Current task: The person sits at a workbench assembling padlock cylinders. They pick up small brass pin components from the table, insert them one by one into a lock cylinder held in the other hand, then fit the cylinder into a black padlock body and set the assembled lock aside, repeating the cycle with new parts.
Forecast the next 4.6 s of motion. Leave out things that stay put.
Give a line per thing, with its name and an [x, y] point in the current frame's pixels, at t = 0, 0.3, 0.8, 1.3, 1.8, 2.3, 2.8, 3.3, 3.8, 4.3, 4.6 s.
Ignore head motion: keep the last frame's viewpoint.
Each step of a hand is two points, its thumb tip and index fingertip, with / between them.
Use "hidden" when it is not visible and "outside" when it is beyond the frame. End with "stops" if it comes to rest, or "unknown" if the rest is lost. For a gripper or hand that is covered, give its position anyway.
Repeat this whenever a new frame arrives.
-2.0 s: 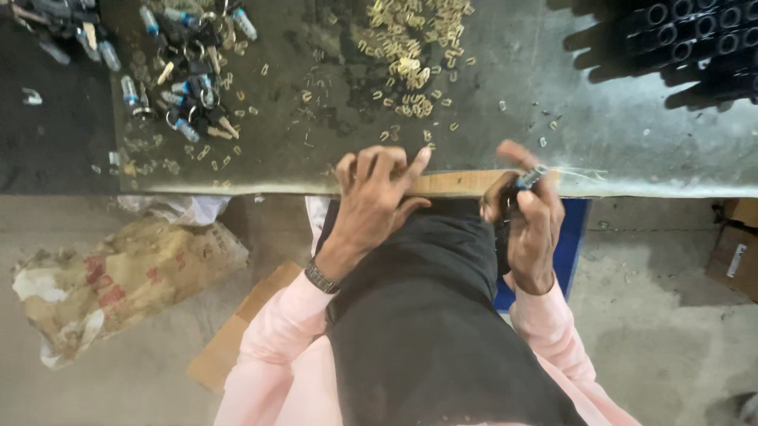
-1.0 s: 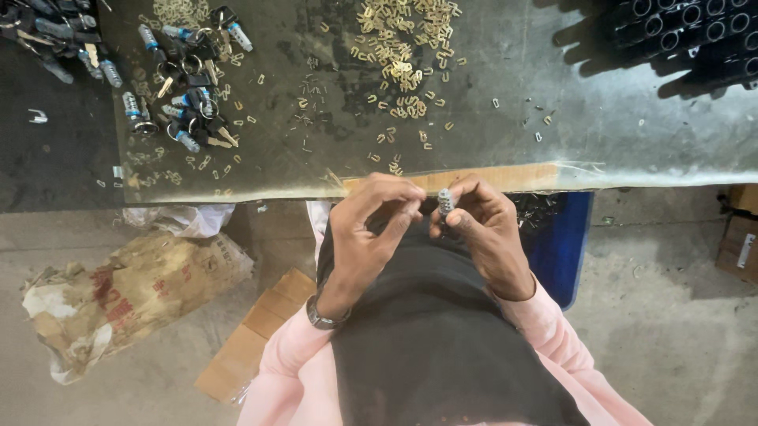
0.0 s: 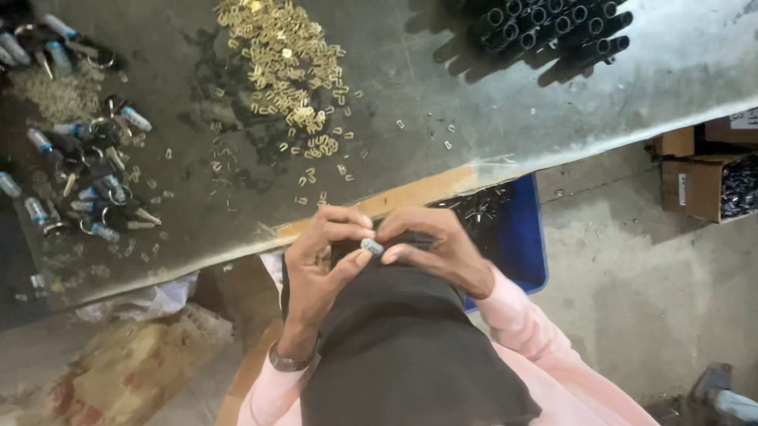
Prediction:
silver and blue lock cylinder with keys: [372, 246] [358, 239] [353, 222] [368, 226] [372, 232] hidden hidden hidden hidden hidden hidden
black tubular lock body: hidden [552, 68] [507, 117] [414, 217] [398, 226] [391, 226] [451, 235] hidden hidden hidden hidden
silver and blue lock cylinder with keys: [89, 193] [89, 193] [89, 193] [89, 193] [89, 193] [89, 193] [89, 193] [110, 180] [355, 219] [418, 204] [392, 206]
small brass U-shaped clip: hidden hidden hidden hidden hidden hidden hidden hidden hidden [321, 193] [337, 223]
left hand: [366, 248]/[362, 231] [362, 243]/[356, 231] [345, 233]/[359, 207] [360, 238]/[368, 237] [359, 241]/[364, 237] [370, 260]/[372, 245] [312, 247]/[308, 234] [117, 178]/[93, 175] [287, 238]/[269, 216] [346, 239]/[319, 202] [339, 235]/[333, 226]
right hand: [394, 245]/[395, 225] [509, 69]/[538, 48] [503, 130]/[526, 119] [413, 224]/[426, 197] [412, 209]/[417, 203] [383, 218]/[394, 228] [458, 206]/[454, 217] [409, 232]/[406, 228] [359, 198]/[345, 209] [420, 207]/[393, 205] [393, 215]/[376, 201]

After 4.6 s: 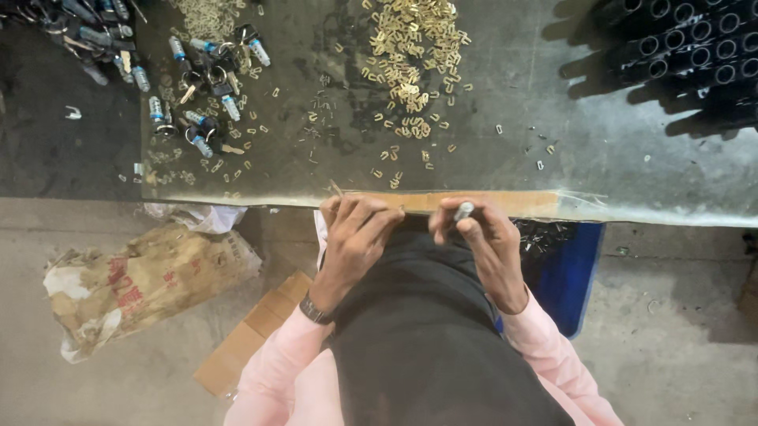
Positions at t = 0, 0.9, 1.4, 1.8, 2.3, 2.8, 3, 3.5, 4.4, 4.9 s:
silver and blue lock cylinder with keys: [463, 212] [438, 220] [435, 221] [439, 233] [416, 234] [427, 206] [423, 222] [449, 233] hidden hidden
black tubular lock body: hidden hidden hidden hidden hidden outside [701, 213] [483, 236] [560, 239] hidden
silver and blue lock cylinder with keys: [231, 108] [231, 108] [231, 108] [231, 108] [231, 108] [231, 108] [231, 108] [231, 108] [231, 108] [379, 184]
small brass U-shaped clip: [402, 209] [424, 218] [427, 217] hidden hidden hidden hidden hidden hidden hidden
left hand: [399, 221]/[398, 211] [411, 228]/[413, 212] [418, 225]/[416, 214] [427, 235]/[429, 213] [416, 233]/[415, 225] [412, 215]/[430, 194] [413, 223]/[431, 220] [435, 238]/[438, 233] [268, 143]/[256, 132] [363, 202]/[354, 191]
right hand: [460, 221]/[447, 202] [435, 234]/[445, 221] [433, 236]/[442, 224] [434, 248]/[443, 236] outside outside [721, 224]/[698, 215] [511, 225]/[497, 222] [552, 242]/[559, 246] [414, 241]/[448, 203]

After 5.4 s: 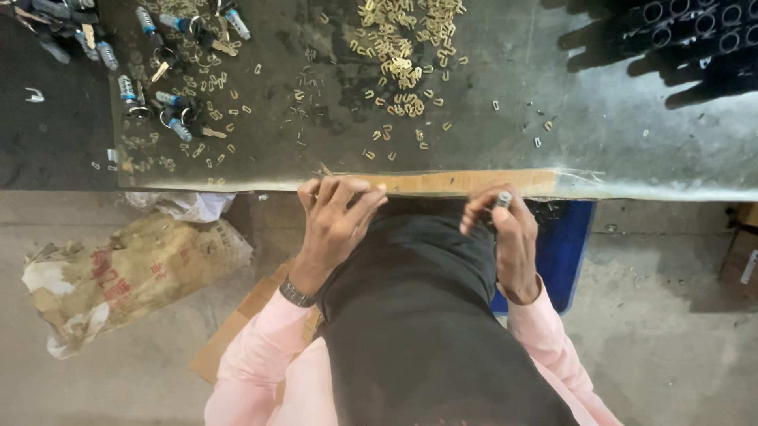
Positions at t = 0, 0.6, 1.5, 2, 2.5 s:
silver and blue lock cylinder with keys: [503, 200] [442, 192] [430, 204] stops
small brass U-shaped clip: [370, 154] [368, 155] [404, 209] [419, 204] hidden
left hand: [385, 198]/[383, 182] [367, 174]/[364, 164] [396, 210]/[398, 199] [411, 209]/[408, 201] [417, 214]/[417, 203]
right hand: [498, 211]/[479, 210] [436, 203]/[426, 184] [434, 219]/[431, 207] [430, 222]/[433, 210] [427, 225]/[438, 214]

